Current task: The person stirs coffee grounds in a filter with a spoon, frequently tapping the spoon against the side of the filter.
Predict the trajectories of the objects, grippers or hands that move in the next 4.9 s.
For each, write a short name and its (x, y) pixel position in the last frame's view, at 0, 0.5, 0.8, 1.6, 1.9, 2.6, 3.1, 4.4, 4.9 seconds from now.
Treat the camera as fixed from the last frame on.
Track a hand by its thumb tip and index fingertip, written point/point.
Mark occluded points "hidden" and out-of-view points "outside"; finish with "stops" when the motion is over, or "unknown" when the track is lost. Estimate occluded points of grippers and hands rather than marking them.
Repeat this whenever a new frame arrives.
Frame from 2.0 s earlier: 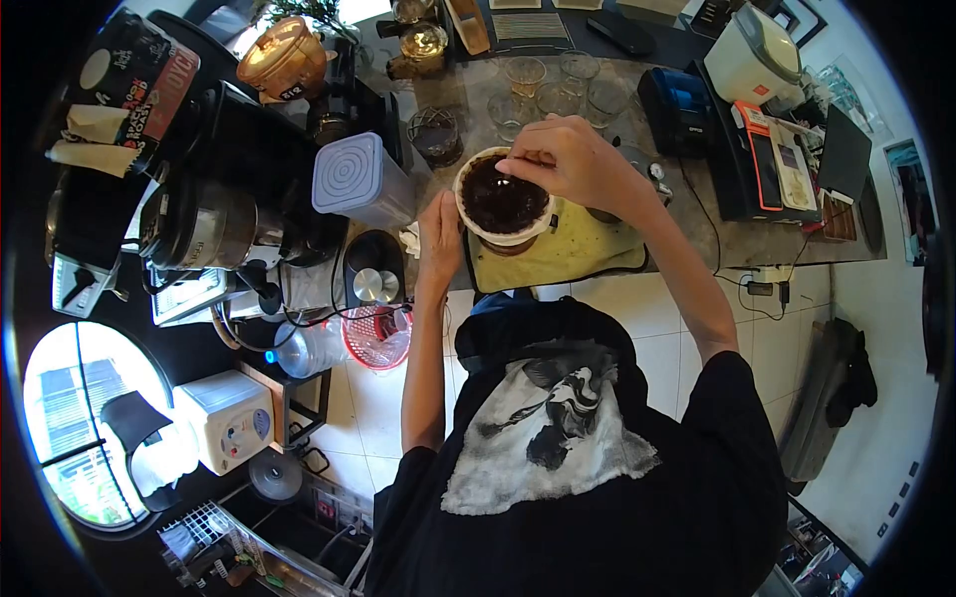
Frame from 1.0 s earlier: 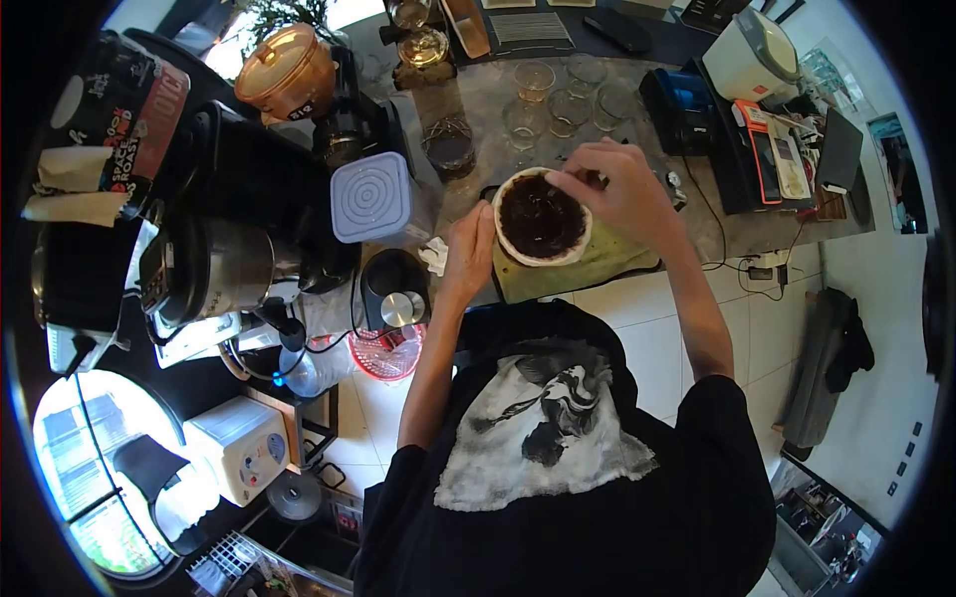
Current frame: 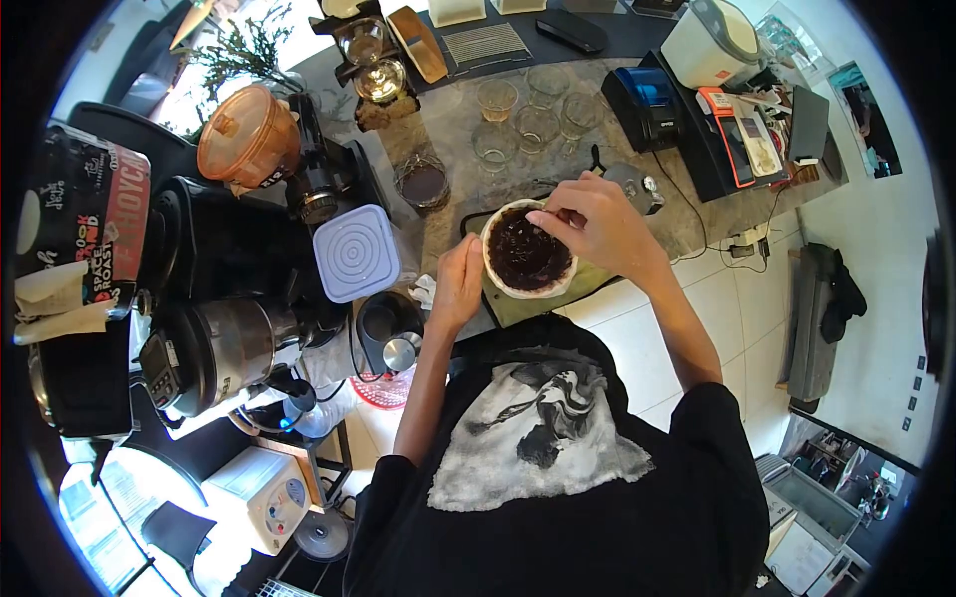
metal spoon: (535, 228) (538, 237) (537, 233) (536, 234) (540, 229) (549, 215) (559, 209) (560, 220) (554, 216)
right hand: (534, 224)/(556, 222) (537, 229)/(557, 227) (537, 226)/(557, 221) (530, 226)/(548, 217) (529, 219)/(546, 211) (550, 195)/(563, 198) (576, 174)/(586, 190) (565, 204)/(581, 207) (572, 182)/(579, 202)

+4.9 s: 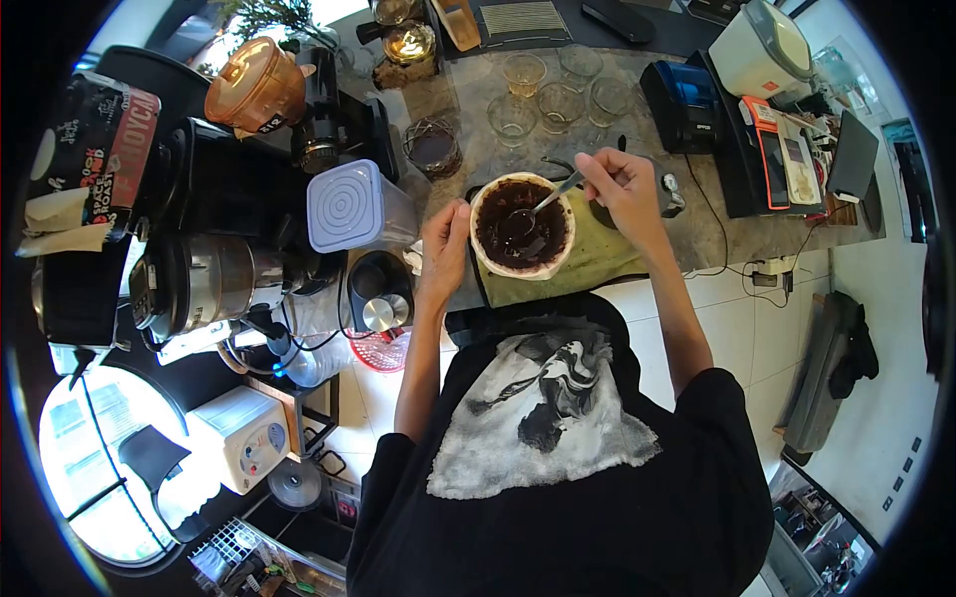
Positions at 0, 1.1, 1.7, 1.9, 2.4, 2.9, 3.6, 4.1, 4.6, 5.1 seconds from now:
metal spoon: (554, 196) (558, 202) (528, 209) (534, 207) (537, 210) (537, 209) (534, 207) (529, 209) (548, 194) (554, 194)
right hand: (578, 162)/(585, 186) (581, 167)/(589, 188) (525, 199)/(548, 197) (528, 196)/(555, 195) (533, 197)/(559, 199) (539, 196)/(562, 195) (533, 198)/(559, 197) (530, 197)/(558, 199) (555, 172)/(573, 186) (581, 163)/(593, 181)

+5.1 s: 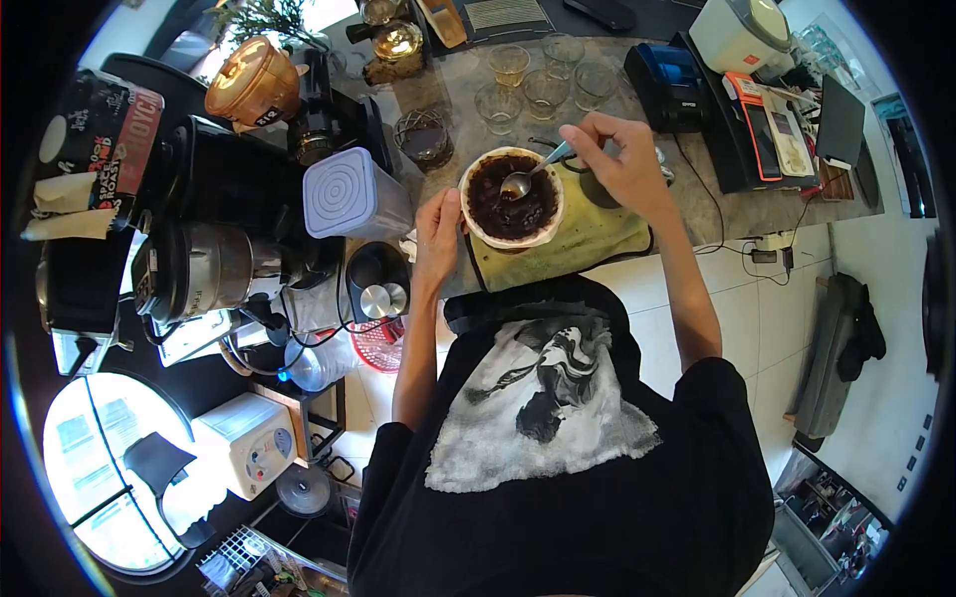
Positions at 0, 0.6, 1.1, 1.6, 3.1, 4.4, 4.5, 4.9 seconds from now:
metal spoon: (541, 166) (540, 174) (536, 194) (529, 170) (528, 182) (534, 169) (530, 180) (518, 172)
right hand: (564, 133)/(579, 151) (560, 138)/(571, 163) (545, 187)/(564, 185) (532, 167)/(547, 159) (528, 172)/(543, 161) (544, 149)/(559, 147) (536, 167)/(549, 162) (520, 163)/(529, 152)

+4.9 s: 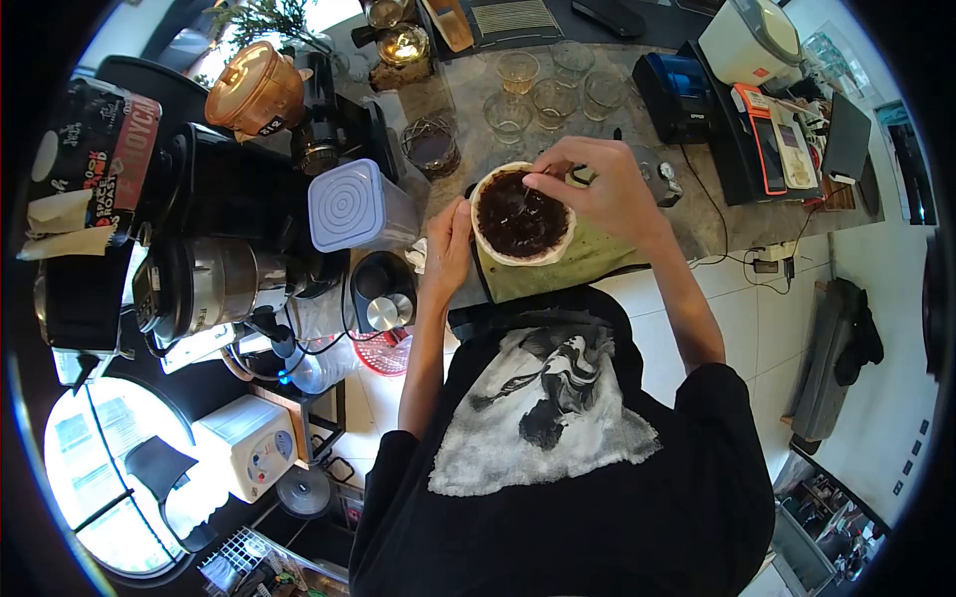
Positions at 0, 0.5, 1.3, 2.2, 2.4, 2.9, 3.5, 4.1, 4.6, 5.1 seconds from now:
metal spoon: (530, 191) (544, 206) (534, 206) (540, 192) (549, 204) (550, 188) (534, 205) (543, 201) (539, 197) (556, 211)
right hand: (533, 183)/(542, 171) (553, 185)/(561, 184) (539, 190)/(550, 188) (551, 192)/(559, 181) (564, 202)/(573, 191) (565, 178)/(580, 177) (539, 201)/(545, 187) (550, 192)/(563, 188) (561, 180)/(568, 183) (577, 203)/(581, 196)

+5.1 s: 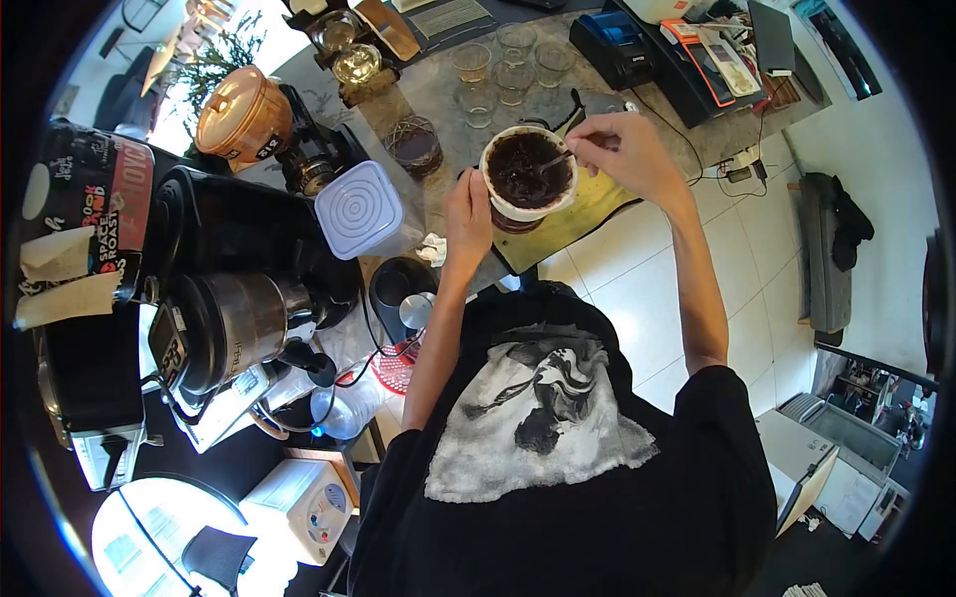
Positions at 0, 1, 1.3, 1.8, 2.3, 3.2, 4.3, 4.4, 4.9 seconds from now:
metal spoon: (557, 160) (550, 151) (543, 149) (548, 149) (555, 148) (541, 142) stops
right hand: (574, 146)/(574, 141) (576, 128)/(579, 142) (555, 138)/(565, 142) (559, 133)/(566, 136) (586, 119)/(589, 139) (543, 138)/(557, 136) (559, 127)/(574, 134) (563, 129)/(578, 134) (554, 131)/(558, 131)

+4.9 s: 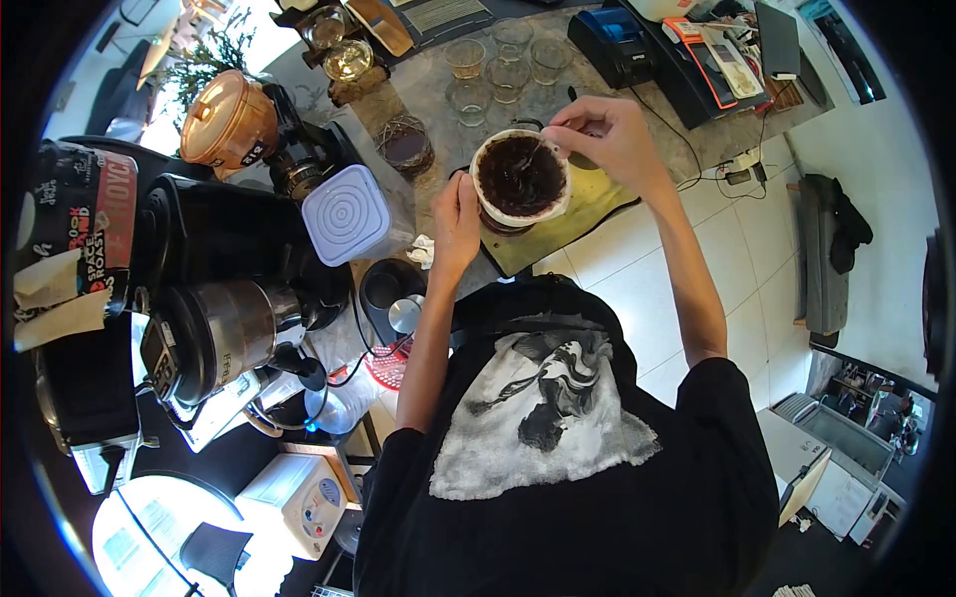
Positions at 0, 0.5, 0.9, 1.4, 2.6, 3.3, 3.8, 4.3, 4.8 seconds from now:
metal spoon: (538, 146) (527, 163) (534, 170) (533, 148) (539, 185) (520, 157) (522, 160) (536, 163) (538, 141)
right hand: (547, 136)/(551, 136) (528, 152)/(535, 146) (537, 160)/(538, 152) (544, 126)/(558, 133) (553, 178)/(556, 169) (526, 149)/(526, 148) (520, 151)/(531, 149) (535, 146)/(552, 142) (542, 129)/(552, 120)

